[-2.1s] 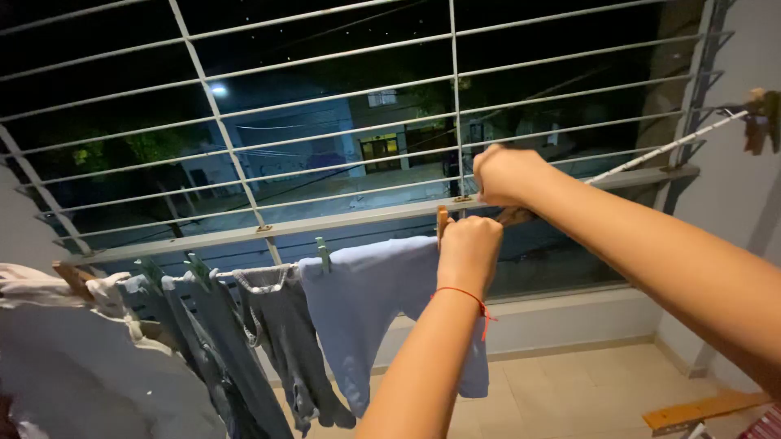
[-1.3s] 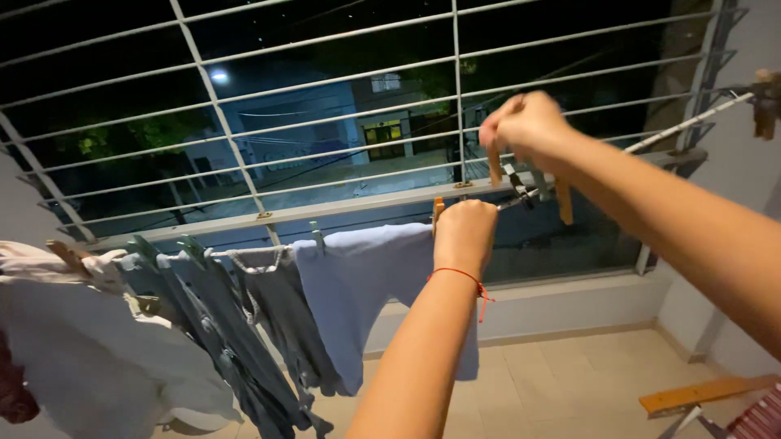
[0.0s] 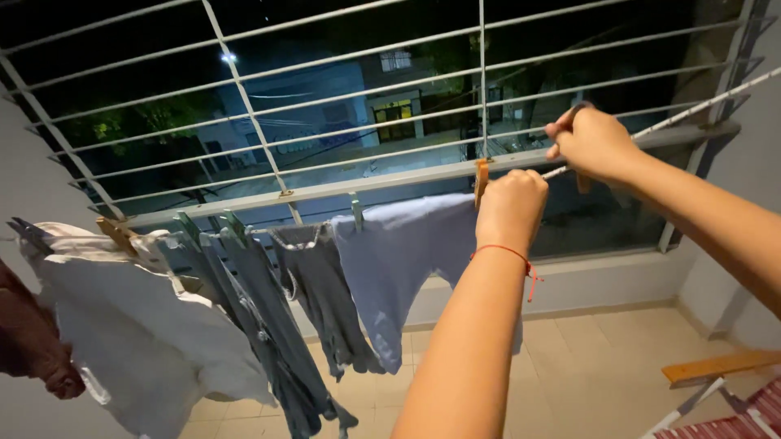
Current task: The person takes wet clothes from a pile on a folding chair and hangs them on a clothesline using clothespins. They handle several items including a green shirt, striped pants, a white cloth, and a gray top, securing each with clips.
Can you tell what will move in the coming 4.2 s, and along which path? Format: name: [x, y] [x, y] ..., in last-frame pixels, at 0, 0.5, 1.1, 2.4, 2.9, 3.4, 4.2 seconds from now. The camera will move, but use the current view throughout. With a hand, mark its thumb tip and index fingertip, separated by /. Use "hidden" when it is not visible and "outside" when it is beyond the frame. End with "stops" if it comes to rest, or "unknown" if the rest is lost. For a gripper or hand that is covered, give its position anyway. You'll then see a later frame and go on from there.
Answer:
green shirt: hidden hidden outside outside outside outside [746, 363]
bunch of clothespins: [571, 122] [656, 135] outside outside outside outside outside
left hand: [520, 185]/[526, 190] [540, 229]/[552, 177] outside unknown
right hand: [549, 128]/[556, 136] [649, 47]/[643, 49] outside outside outside outside outside

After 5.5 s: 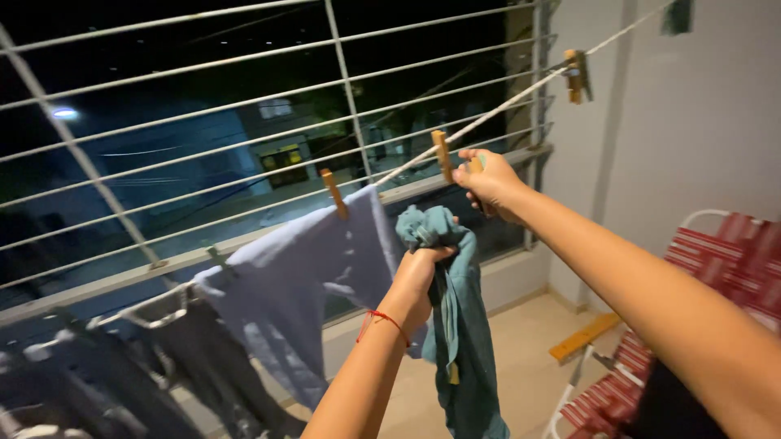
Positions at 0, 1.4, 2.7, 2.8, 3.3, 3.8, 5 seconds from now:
green shirt: [461, 320] [496, 308] [467, 196] [451, 191] [478, 181] [497, 171] [472, 204]
bunch of clothespins: [478, 173] [552, 272] [577, 121] [569, 116] [582, 96] [606, 89] [513, 73]
wooden clothespin: [442, 156] [552, 204] [549, 61] [550, 57] [561, 42] [584, 38] [486, 92]
left hand: [472, 239]/[461, 233] [462, 224]/[493, 247] [362, 96]/[371, 113] [373, 88]/[375, 98] [412, 138]/[393, 154] [379, 147]/[354, 148] [412, 161]/[413, 164]
right hand: [452, 175]/[459, 157] [523, 256]/[513, 238] [540, 89]/[549, 83] [539, 80]/[543, 82] [548, 62]/[561, 63] [572, 59]/[585, 65] [514, 85]/[520, 70]

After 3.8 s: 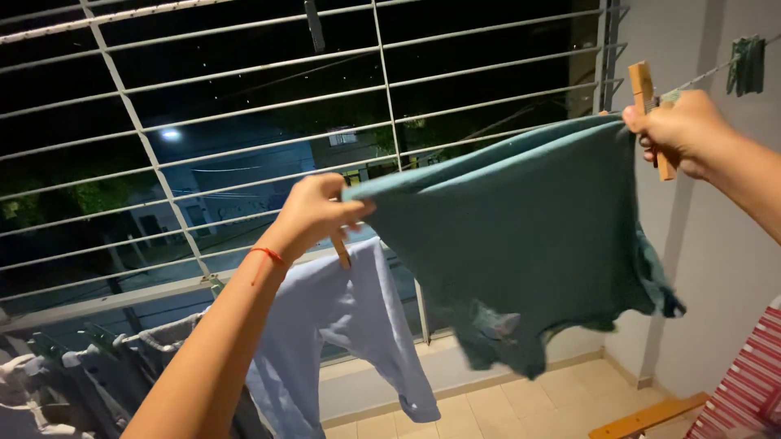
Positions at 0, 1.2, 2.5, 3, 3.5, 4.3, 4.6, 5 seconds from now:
green shirt: [519, 238] [484, 275] [473, 306] [484, 308] [488, 326] [533, 296] stops
bunch of clothespins: [665, 152] [542, 131] [434, 243] [438, 263] [465, 272] outside outside outside
wooden clothespin: [641, 89] [513, 146] [563, 185] stops
dark gray clothespin: hidden hidden [411, 238] [404, 228] [428, 269] hidden hidden hidden
left hand: [374, 208]/[346, 207] [416, 222]/[418, 224] [412, 259]/[418, 258] [415, 269]/[415, 264] [425, 279]/[431, 269] outside outside outside
right hand: [622, 114]/[638, 122] [542, 146]/[552, 128] [406, 196]/[409, 206] [389, 229]/[395, 234] [428, 237]/[432, 231] [723, 402]/[729, 427] outside outside

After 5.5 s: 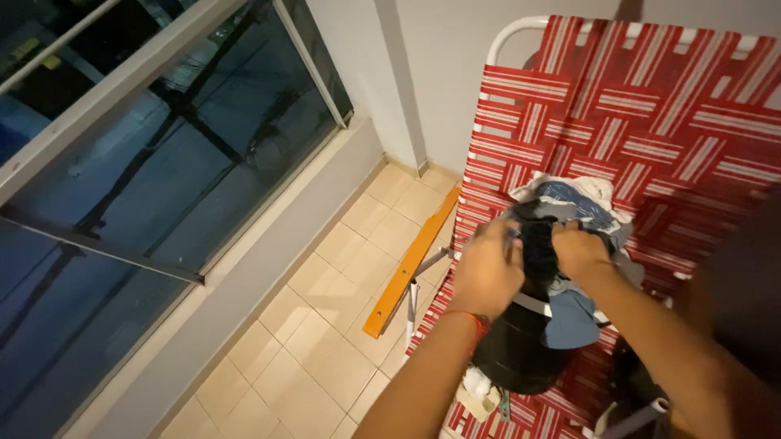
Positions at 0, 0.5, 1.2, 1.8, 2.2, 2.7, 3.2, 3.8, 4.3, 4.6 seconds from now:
blue striped garment: [564, 207] [634, 102] hidden hidden hidden hidden outside outside outside outside
bunch of clothespins: [657, 162] [687, 46] hidden hidden hidden outside outside outside outside [592, 416]
left hand: [517, 246]/[515, 232] [516, 237]/[513, 206] outside outside outside outside outside outside outside outside
right hand: [561, 245]/[561, 229] [656, 67]/[660, 45] unknown

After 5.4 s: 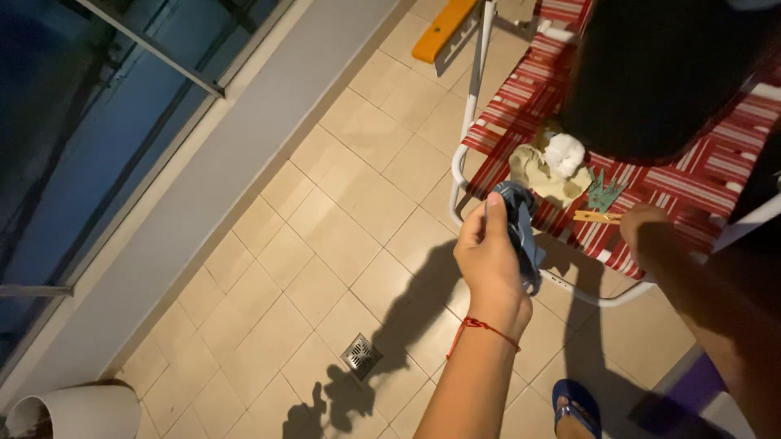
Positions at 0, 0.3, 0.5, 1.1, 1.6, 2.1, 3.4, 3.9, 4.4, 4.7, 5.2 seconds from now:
blue striped garment: [522, 234] [525, 279] [540, 294] [453, 267] hidden outside hidden hidden hidden hidden hidden
left hand: [492, 194]/[506, 199] [497, 228]/[495, 231] [499, 245]/[514, 246] [323, 313]/[291, 352] unknown
right hand: [642, 260]/[642, 244] [628, 214]/[609, 214] [581, 266]/[555, 263] [579, 176]/[547, 159] unknown

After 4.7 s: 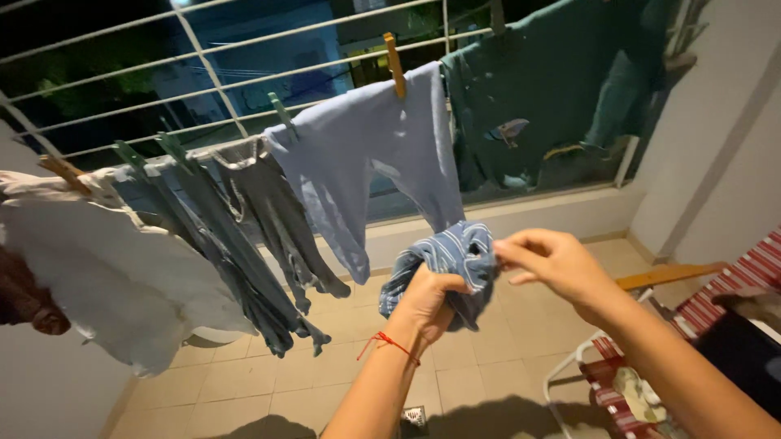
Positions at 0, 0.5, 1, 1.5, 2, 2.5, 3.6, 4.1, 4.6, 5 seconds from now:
blue striped garment: [449, 266] [462, 282] [474, 275] [483, 290] [460, 304] [479, 294] [424, 286] [382, 289] [237, 343] [204, 353]
left hand: [473, 292]/[470, 257] [467, 305]/[463, 281] [512, 300]/[496, 282] [471, 298]/[477, 268] [458, 261]/[470, 255] [476, 275]/[470, 263] [404, 261]/[413, 262] [289, 269]/[307, 269] [156, 292]/[166, 305] [130, 416]/[135, 379]
right hand: [498, 245]/[496, 245] [504, 232]/[499, 236] [519, 198]/[503, 212] [502, 283]/[494, 244] [495, 285]/[486, 286] [500, 253]/[494, 264] [483, 210]/[479, 212] [459, 202]/[451, 204] [276, 306]/[263, 295] [216, 222]/[236, 217]

